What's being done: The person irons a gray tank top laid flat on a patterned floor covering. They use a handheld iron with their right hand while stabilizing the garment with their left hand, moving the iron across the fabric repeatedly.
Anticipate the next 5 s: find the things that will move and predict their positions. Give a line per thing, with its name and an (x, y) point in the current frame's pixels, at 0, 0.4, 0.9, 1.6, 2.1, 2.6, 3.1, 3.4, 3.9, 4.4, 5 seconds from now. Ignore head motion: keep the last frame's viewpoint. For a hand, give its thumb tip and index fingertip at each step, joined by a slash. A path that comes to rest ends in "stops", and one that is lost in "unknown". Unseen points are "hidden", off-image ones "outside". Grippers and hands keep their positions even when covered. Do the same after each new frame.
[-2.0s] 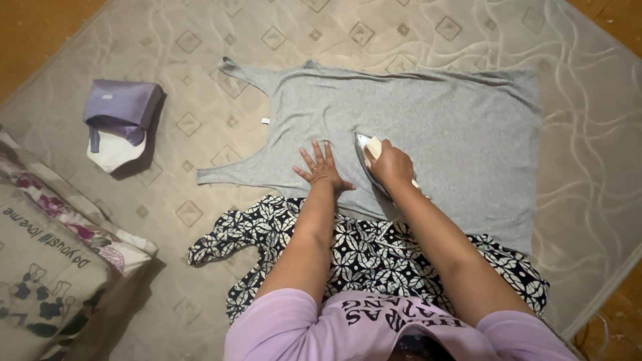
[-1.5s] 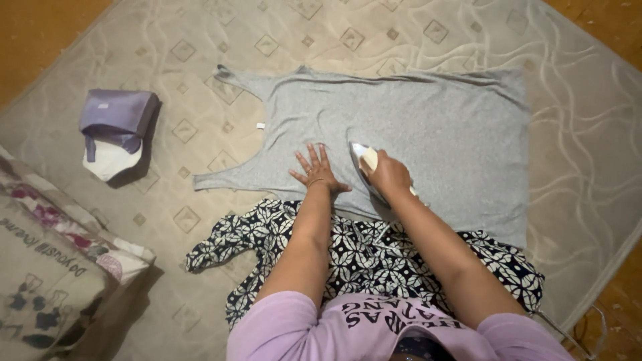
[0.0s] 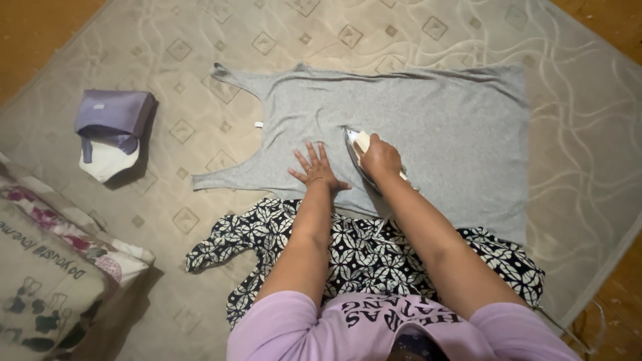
cream and chrome clothes iron: (371, 158) (381, 179) (369, 160) (373, 168) (356, 141) (359, 161) (348, 142) (353, 161) (342, 146) (347, 153) (364, 150)
right hand: (355, 145)/(372, 145) (364, 167)/(379, 165) (352, 144)/(368, 145) (354, 155)/(371, 153) (336, 127)/(353, 127) (340, 149)/(355, 145) (327, 128)/(344, 127) (333, 150)/(350, 147) (322, 131)/(339, 130) (332, 143)/(344, 137) (345, 137)/(360, 134)

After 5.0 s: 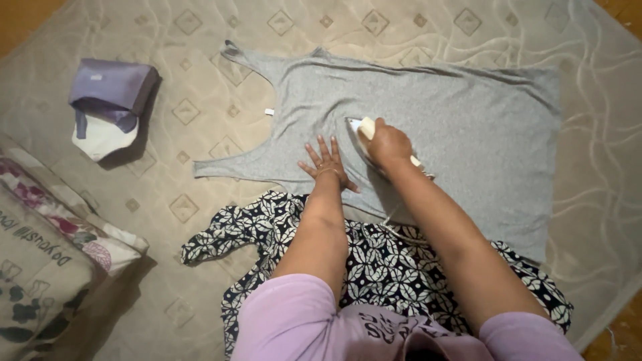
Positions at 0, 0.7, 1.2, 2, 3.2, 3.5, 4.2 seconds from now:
cream and chrome clothes iron: (381, 146) (536, 167) (502, 179) (457, 125) (439, 128) (433, 152) (416, 123)
right hand: (362, 132)/(378, 129) (543, 141)/(562, 152) (492, 155)/(513, 159) (449, 104)/(468, 105) (431, 105)/(449, 110) (423, 131)/(444, 135) (403, 101)/(422, 105)

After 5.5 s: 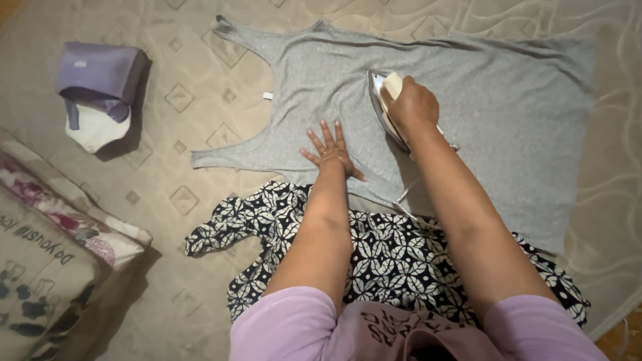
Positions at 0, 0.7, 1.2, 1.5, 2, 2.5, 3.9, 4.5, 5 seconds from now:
cream and chrome clothes iron: (397, 110) (392, 136) (378, 117) (376, 136) (362, 104) (367, 117) (365, 74) (510, 112) (501, 141)
right hand: (383, 91)/(404, 92) (375, 122)/(394, 121) (361, 99)/(380, 99) (359, 124)/(378, 120) (343, 87)/(363, 86) (357, 108)/(366, 97) (345, 55)/(363, 53) (505, 81)/(532, 86) (492, 119)/(514, 118)

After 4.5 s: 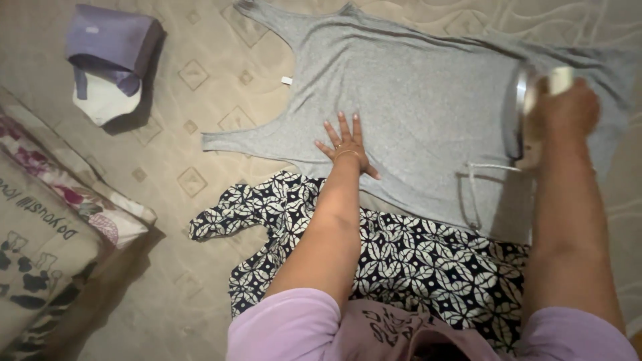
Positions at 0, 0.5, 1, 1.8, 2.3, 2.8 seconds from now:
cream and chrome clothes iron: (542, 115) (529, 146) (487, 151) (542, 161) (528, 119) (522, 119)
right hand: (542, 82)/(571, 89) (523, 122)/(547, 122) (472, 131)/(493, 130) (533, 138)/(558, 140) (518, 99)/(541, 96) (521, 96)/(543, 94)

